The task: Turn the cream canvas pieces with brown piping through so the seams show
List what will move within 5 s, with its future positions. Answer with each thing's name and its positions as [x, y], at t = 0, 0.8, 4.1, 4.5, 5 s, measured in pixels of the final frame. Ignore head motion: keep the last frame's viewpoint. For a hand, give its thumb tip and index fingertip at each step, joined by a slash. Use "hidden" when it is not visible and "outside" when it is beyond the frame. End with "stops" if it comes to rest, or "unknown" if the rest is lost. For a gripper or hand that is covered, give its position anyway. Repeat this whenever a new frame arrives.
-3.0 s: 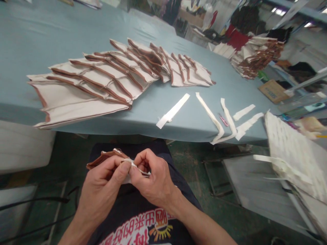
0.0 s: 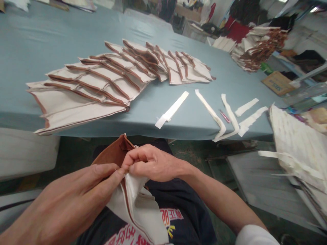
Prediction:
cream canvas pouch with brown lining: [133, 194] [125, 198] [139, 203] [138, 201] [143, 199]
left hand: [99, 188]/[121, 175] [106, 183]/[112, 192] [115, 169]/[125, 157] [130, 172]/[130, 183] [133, 167]/[131, 180]
right hand: [128, 173]/[125, 177] [132, 179]/[124, 184] [146, 190]/[161, 170] [143, 177]/[154, 164] [141, 175]/[151, 173]

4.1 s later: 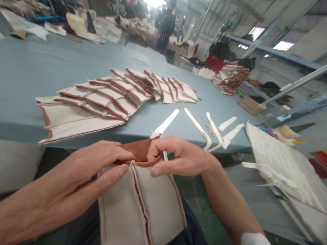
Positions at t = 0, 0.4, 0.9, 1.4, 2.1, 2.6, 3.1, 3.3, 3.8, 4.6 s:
cream canvas pouch with brown lining: [139, 195] [136, 198] [141, 197] [137, 195] [134, 197] [136, 197] [138, 197] [136, 197] [128, 199] [135, 189]
left hand: [121, 168]/[126, 161] [131, 173]/[129, 185] [133, 170]/[130, 183] [135, 169]/[125, 184] [129, 169]/[128, 179] unknown
right hand: [146, 180]/[157, 168] [141, 178]/[150, 168] [140, 175]/[148, 175] [137, 168]/[141, 172] [132, 167]/[138, 170] [135, 164]/[138, 168] [138, 165]/[138, 166] [136, 168]/[139, 169] [127, 168]/[131, 171] [132, 180]/[134, 178]

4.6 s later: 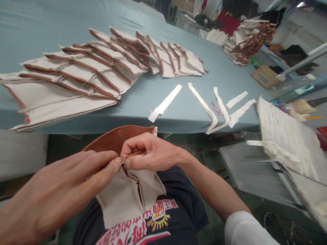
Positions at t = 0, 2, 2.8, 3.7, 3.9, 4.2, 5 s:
cream canvas pouch with brown lining: [128, 179] [123, 187] hidden [119, 161] [122, 159] [148, 179] [142, 175]
left hand: [95, 178]/[122, 169] [114, 164]/[103, 182] unknown
right hand: [123, 169]/[127, 166] [125, 170]/[133, 167] [150, 93]/[143, 105] [147, 147]/[141, 150] [146, 152]/[140, 159] [146, 150]/[144, 158] [134, 163]/[144, 155]

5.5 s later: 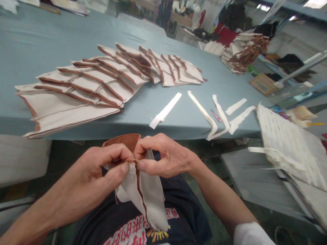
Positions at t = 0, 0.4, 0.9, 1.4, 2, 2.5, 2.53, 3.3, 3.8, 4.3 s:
cream canvas pouch with brown lining: [140, 184] [140, 185] [142, 183] [141, 184] [139, 185] [140, 186] [140, 186] [140, 185] [139, 185] [149, 187]
left hand: [128, 163]/[128, 177] [133, 165]/[122, 180] [125, 161]/[126, 174] [123, 162]/[123, 173] [124, 161]/[122, 170] [125, 164]/[118, 179] [125, 164]/[119, 179] [120, 159]/[119, 169] [122, 165]/[118, 176] unknown
right hand: [136, 166]/[142, 167] [138, 167]/[142, 170] [136, 163]/[139, 167] [132, 164]/[139, 165] [133, 167]/[138, 166] [133, 164]/[139, 163] [133, 164]/[139, 163] [132, 163]/[132, 163] [134, 160]/[132, 165] [136, 163]/[139, 164]

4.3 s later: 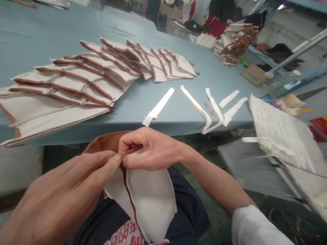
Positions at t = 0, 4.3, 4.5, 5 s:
cream canvas pouch with brown lining: [139, 188] [129, 194] stops
right hand: [124, 163]/[128, 165] [133, 158]/[141, 147] [133, 157]/[142, 147] [134, 161]/[147, 149]

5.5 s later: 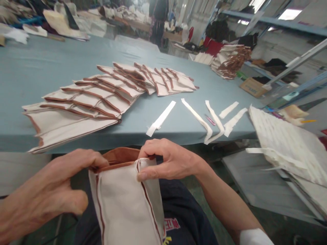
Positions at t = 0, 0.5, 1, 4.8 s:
cream canvas pouch with brown lining: [128, 199] [137, 190] [130, 191] [114, 197]
right hand: [131, 185]/[145, 170] [128, 177]/[144, 165] [120, 183]/[136, 166] [105, 180]/[116, 171]

